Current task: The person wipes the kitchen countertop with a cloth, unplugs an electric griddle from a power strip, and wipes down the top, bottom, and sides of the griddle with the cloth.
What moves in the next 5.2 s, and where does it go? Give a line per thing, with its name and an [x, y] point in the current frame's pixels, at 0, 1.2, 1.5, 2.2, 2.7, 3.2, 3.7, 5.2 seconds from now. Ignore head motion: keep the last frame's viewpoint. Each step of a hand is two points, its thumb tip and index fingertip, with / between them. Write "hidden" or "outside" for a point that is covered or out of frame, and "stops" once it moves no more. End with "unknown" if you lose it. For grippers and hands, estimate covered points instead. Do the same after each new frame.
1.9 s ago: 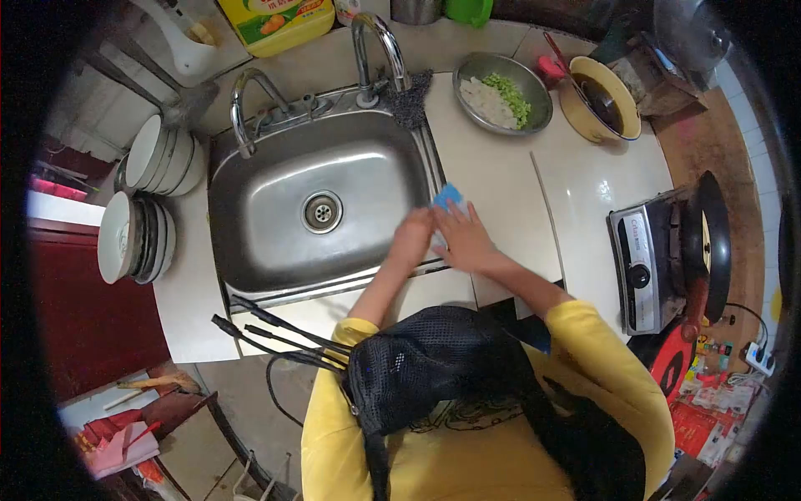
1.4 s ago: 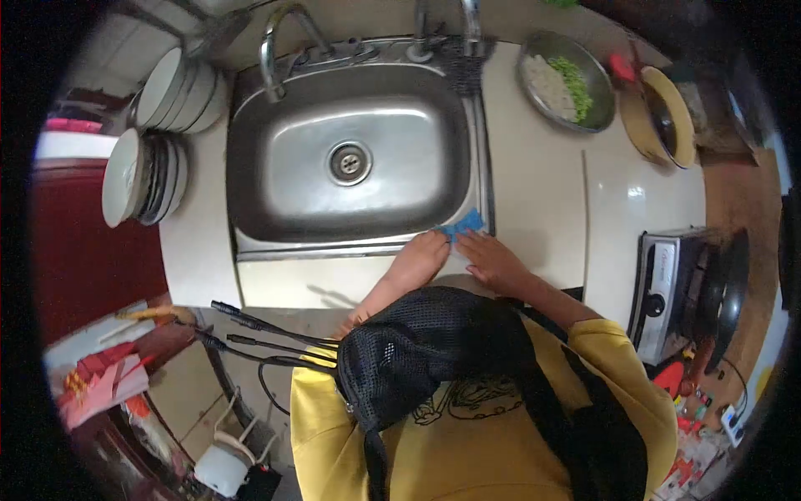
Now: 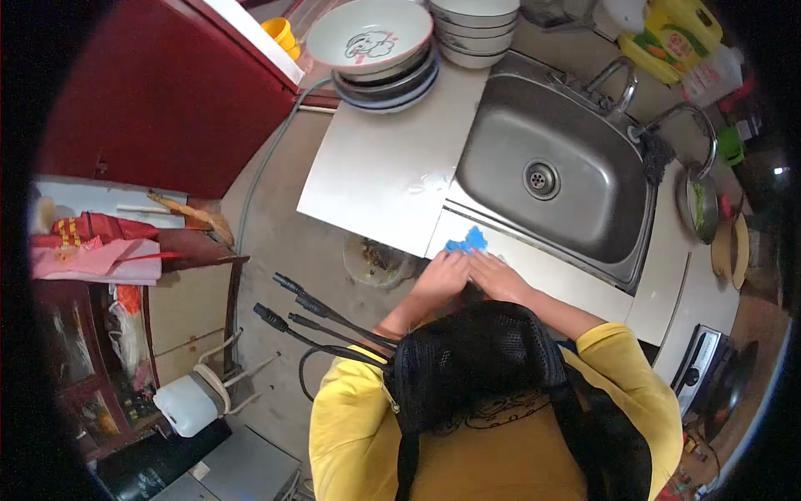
blue and white cloth: [467, 243] [360, 154] [424, 149] [475, 181] [608, 284] [493, 232] [625, 299] [705, 299]
left hand: [460, 278]/[460, 269] [362, 196]/[357, 188] [415, 191]/[409, 186] [475, 207]/[470, 201] [584, 302]/[586, 294] [462, 261]/[458, 252] [602, 317]/[604, 306] [696, 297]/[700, 293]
right hand: [485, 281]/[468, 260] [367, 194]/[355, 170] [423, 190]/[418, 161] [475, 202]/[471, 201] [586, 306]/[591, 291] [473, 265]/[471, 258] [607, 320]/[605, 314] [693, 299]/[700, 293]

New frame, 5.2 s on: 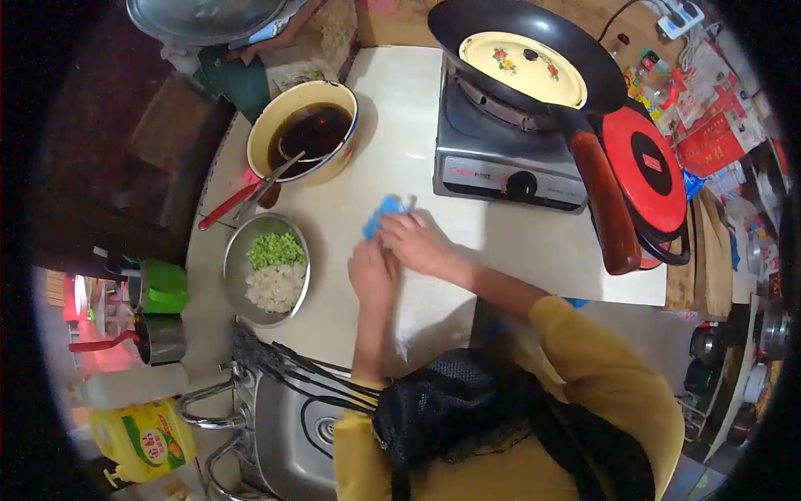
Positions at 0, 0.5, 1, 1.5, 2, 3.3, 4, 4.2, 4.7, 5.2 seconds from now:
blue and white cloth: [386, 214] [455, 238] [535, 216] [584, 212] [649, 279] [635, 285] [546, 273] [593, 280] [664, 290] [672, 293]
left hand: [386, 255]/[379, 242] [455, 280]/[453, 267] [534, 243]/[538, 223] [572, 249]/[577, 228] [633, 313]/[646, 290] [620, 314]/[629, 291] [528, 304]/[543, 280] [573, 301]/[589, 288] [651, 309]/[666, 298] [666, 313]/[675, 298]
right hand: [392, 248]/[380, 231] [457, 275]/[444, 253] [536, 231]/[537, 213] [569, 236]/[570, 217] [640, 304]/[643, 285] [628, 310]/[628, 295] [532, 307]/[528, 291] [580, 313]/[577, 306] [651, 315]/[650, 306] [663, 318]/[661, 313]

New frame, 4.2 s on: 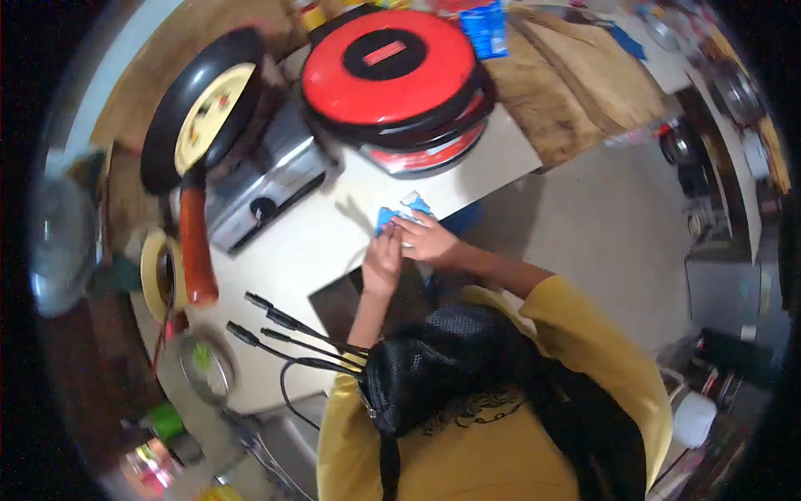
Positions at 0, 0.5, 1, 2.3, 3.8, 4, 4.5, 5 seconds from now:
blue and white cloth: [400, 213] [524, 148] [542, 142] [511, 110] [394, 47] [334, 65] [309, 61] [351, 12]
left hand: [395, 247]/[396, 226] [521, 180]/[531, 156] [548, 170]/[546, 146] [458, 138]/[432, 132] [434, 144]/[428, 140] [434, 144]/[428, 142] [430, 120]/[411, 104] [369, 72]/[333, 61]
right hand: [410, 253]/[400, 249] [528, 186]/[516, 178] [551, 177]/[543, 173] [515, 108]/[511, 95] [416, 63]/[396, 58] [354, 78]/[334, 74] [321, 74]/[313, 72] [353, 11]/[345, 10]

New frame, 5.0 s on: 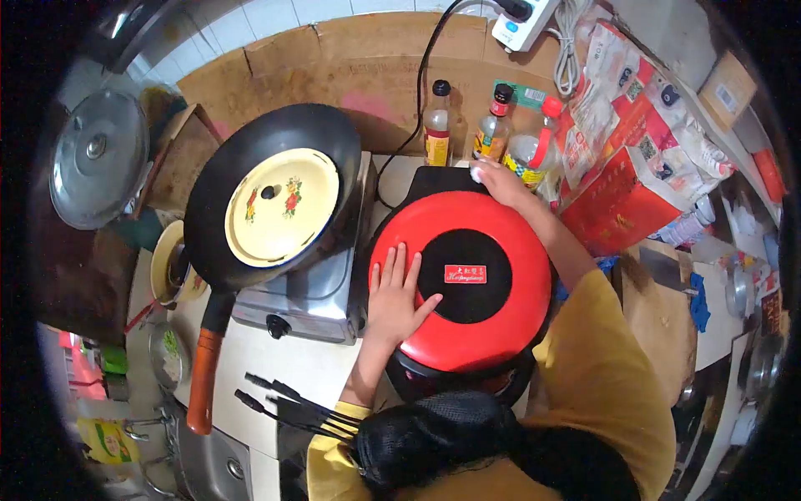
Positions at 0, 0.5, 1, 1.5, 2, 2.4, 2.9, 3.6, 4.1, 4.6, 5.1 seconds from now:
blue and white cloth: [477, 172] [559, 301] [510, 386] [475, 402] [385, 385] [378, 355] [375, 372] [425, 404] [383, 351] [379, 327] [407, 258]
red and black electric griddle: [461, 283] [461, 283] [461, 283] [461, 283] [461, 283] [461, 283] [461, 283] [475, 319] [460, 333] [491, 296] [495, 295]
left hand: [438, 296]/[415, 254] [429, 290]/[410, 257] [391, 346]/[377, 323] [394, 400]/[389, 371] [342, 397]/[370, 374] [378, 411]/[377, 379] [420, 412]/[416, 401] [413, 461]/[412, 456] [389, 463]/[389, 457] [469, 422]/[466, 407] [429, 376]/[404, 346]
right hand: [479, 174]/[473, 164] [558, 296]/[555, 277] [515, 400]/[514, 385] [495, 413]/[484, 406] [408, 401]/[397, 382] [384, 352]/[384, 339] [396, 378]/[383, 369] [444, 403]/[431, 402] [399, 355]/[398, 352] [389, 331]/[391, 328] [391, 251]/[402, 245]

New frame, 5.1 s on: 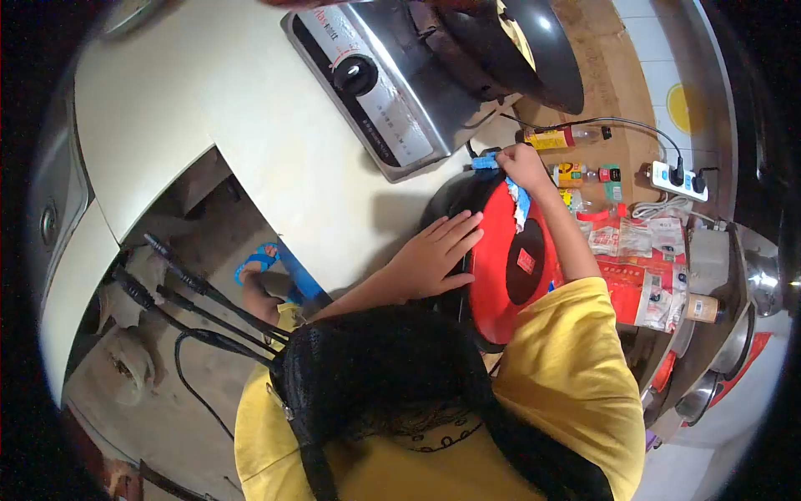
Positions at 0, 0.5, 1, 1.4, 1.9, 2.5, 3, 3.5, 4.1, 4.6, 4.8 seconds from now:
blue and white cloth: [498, 173] [469, 173] [526, 185] [521, 163] [541, 193] [603, 173] [562, 243] [548, 321] [481, 361] [527, 324] [530, 275]
red and black electric griddle: [503, 259] [502, 257] [499, 259] [483, 252] [465, 246] [485, 245] [502, 260] [505, 266] [474, 248] stops
left hand: [471, 280]/[480, 235] [478, 235]/[457, 187] [484, 257]/[487, 198] [511, 219]/[509, 169] [534, 205]/[541, 171] [520, 281]/[536, 257] [497, 329]/[512, 305] [456, 393]/[476, 371] [388, 358]/[411, 338] [418, 376]/[419, 356] [419, 367]/[422, 355]
right hand: [500, 156]/[502, 161] [479, 189]/[482, 186] [503, 159]/[506, 163] [512, 134]/[514, 140] [541, 162]/[536, 168] [610, 167]/[595, 175] [552, 240]/[549, 243] [538, 328]/[531, 328] [488, 356]/[484, 351] [516, 323]/[530, 313] [542, 268]/[540, 254]

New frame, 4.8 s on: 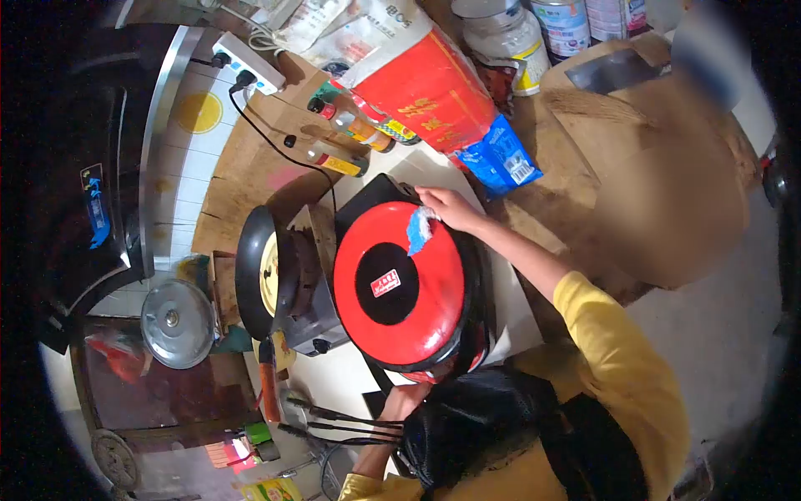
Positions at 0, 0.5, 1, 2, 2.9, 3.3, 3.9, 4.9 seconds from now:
blue and white cloth: [421, 228] [386, 189] [444, 193] [511, 231] [494, 247] [494, 247] [494, 247] hidden
left hand: [427, 392]/[432, 380] [435, 394]/[436, 374] [415, 387]/[404, 381] [378, 371]/[387, 348] [414, 358]/[403, 313] [402, 377]/[399, 337] [385, 395]/[385, 365] [238, 123]/[216, 110]
right hand: [422, 197]/[417, 190] [371, 163]/[375, 167] [448, 202]/[443, 205] [529, 226]/[527, 207] [350, 286]/[345, 263] [489, 309]/[480, 292] [501, 302]/[484, 295] [259, 106]/[271, 81]

